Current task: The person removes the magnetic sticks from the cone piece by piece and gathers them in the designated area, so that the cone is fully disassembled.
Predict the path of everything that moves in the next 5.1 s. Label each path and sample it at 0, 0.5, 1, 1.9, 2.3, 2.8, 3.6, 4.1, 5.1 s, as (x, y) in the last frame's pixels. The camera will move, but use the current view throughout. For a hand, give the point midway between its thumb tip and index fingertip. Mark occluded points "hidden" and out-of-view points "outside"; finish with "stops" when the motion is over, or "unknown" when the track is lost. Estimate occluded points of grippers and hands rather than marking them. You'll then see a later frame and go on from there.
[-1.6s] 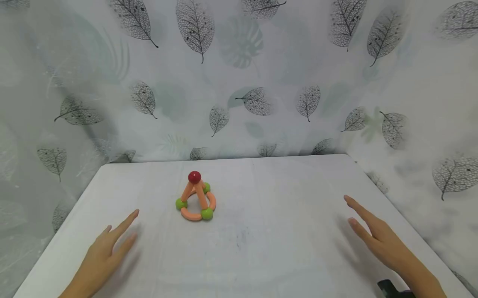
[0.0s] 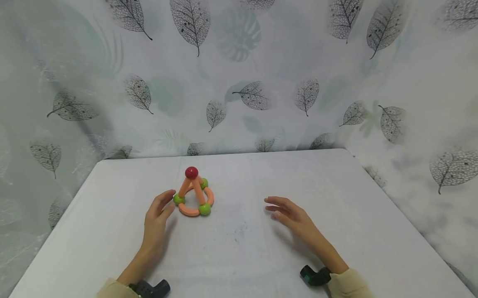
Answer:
red magnetic ball: (191, 173) (191, 173) (198, 174) (208, 178) (215, 183) (221, 190) (232, 204) stops
peach ring with green balls: (194, 199) (195, 198) (201, 200) (210, 203) (217, 209) (222, 216) (231, 229) stops
straight peach magnetic stick: (199, 192) (199, 192) (206, 193) (218, 195) (225, 200) (230, 207) (240, 224) stops
straight peach magnetic stick: (184, 187) (184, 187) (192, 189) (201, 194) (208, 199) (213, 206) (221, 218) stops
left hand: (175, 197) (182, 195) (188, 198) (199, 204) (205, 209) (211, 216) (218, 226) (215, 210) (230, 214)
right hand: (273, 207) (261, 204) (263, 201) (257, 210) (255, 208) (249, 194) (240, 202) (237, 204) (233, 206)

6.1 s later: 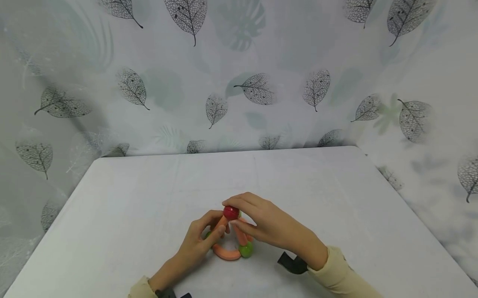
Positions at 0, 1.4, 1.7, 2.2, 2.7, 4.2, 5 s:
red magnetic ball: (231, 212) (233, 208) (233, 207) (233, 206) (232, 209) (239, 202) (253, 187)
left hand: (229, 223) (230, 223) (230, 223) (229, 223) (229, 222) (230, 222) (221, 215)
right hand: (230, 216) (231, 213) (232, 212) (231, 211) (230, 214) (238, 207) (252, 190)

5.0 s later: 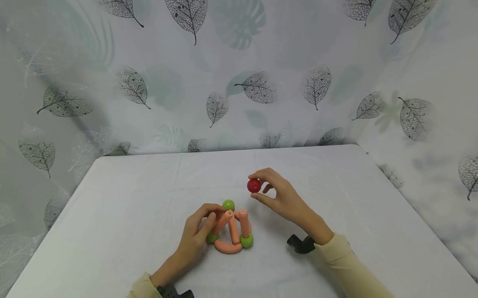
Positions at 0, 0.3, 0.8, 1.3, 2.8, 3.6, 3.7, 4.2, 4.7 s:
red magnetic ball: (254, 185) (257, 186) (262, 190) stops
right hand: (253, 188) (256, 189) (262, 192) (263, 193) (247, 236) stops

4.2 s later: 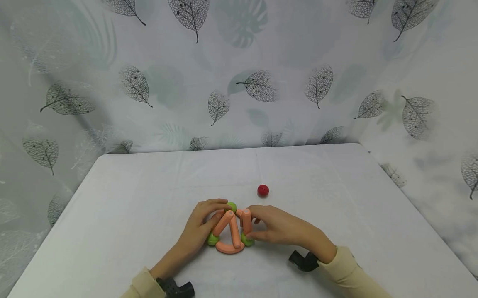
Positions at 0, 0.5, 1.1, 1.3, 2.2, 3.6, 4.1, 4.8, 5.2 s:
straight peach magnetic stick: (235, 232) (235, 232) (235, 232) (235, 232) (235, 232) (237, 221) (239, 213) (235, 207) (235, 209)
left hand: (229, 211) (229, 213) (226, 212) (224, 216) (233, 229) (234, 224) (231, 224) (233, 240) (248, 246)
right hand: (249, 235) (249, 236) (248, 232) (248, 232) (247, 229) (241, 223) (241, 218) (240, 210) (246, 213)

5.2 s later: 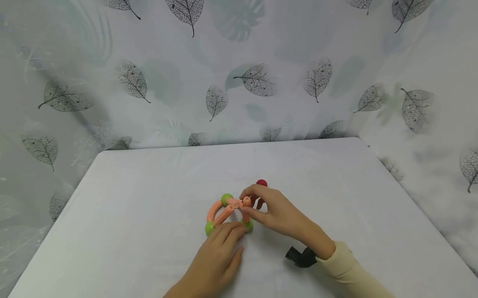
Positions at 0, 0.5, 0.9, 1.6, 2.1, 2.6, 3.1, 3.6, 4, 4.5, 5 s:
straight peach magnetic stick: (246, 209) (256, 212) (265, 217) (270, 220) (271, 222) (271, 229) (270, 232) (275, 230) (276, 213) (274, 204) (274, 200)
left hand: (246, 240) (249, 230) (253, 230) (249, 224) (249, 223) (249, 224) (249, 225) (251, 227) (251, 230) (249, 238) (244, 239)
right hand: (244, 207) (257, 211) (269, 217) (273, 223) (275, 225) (273, 233) (272, 235) (276, 232) (278, 213) (276, 201) (277, 198)

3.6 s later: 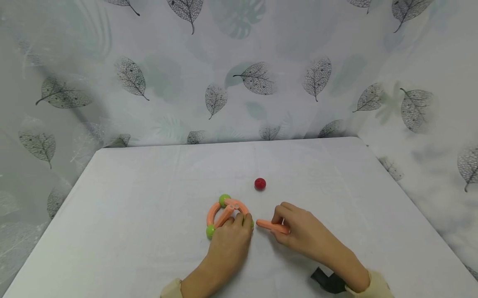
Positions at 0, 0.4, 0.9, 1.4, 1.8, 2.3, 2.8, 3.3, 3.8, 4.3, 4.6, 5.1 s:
straight peach magnetic stick: (273, 227) (274, 212) (273, 204) (272, 198) (271, 199) (276, 198) stops
straight peach magnetic stick: (223, 218) (223, 214) (220, 213) (222, 206) (222, 203) (223, 203) (223, 203) (223, 203) (222, 203) (214, 197) (210, 195) (210, 195)
straight peach magnetic stick: (232, 203) (234, 203) (235, 206) (239, 205) (239, 204) (238, 205) (238, 205) (238, 205) (238, 204) (248, 197) (254, 193) (255, 190)
left hand: (249, 225) (250, 228) (248, 236) (243, 237) (237, 236) (230, 232) (221, 209) (224, 204) (222, 207) (218, 207) (217, 204) (217, 201)
right hand: (275, 231) (277, 212) (274, 199) (276, 197) (277, 195) (279, 191) (265, 200) (246, 208) (242, 209) (249, 204) (251, 203) (251, 200)

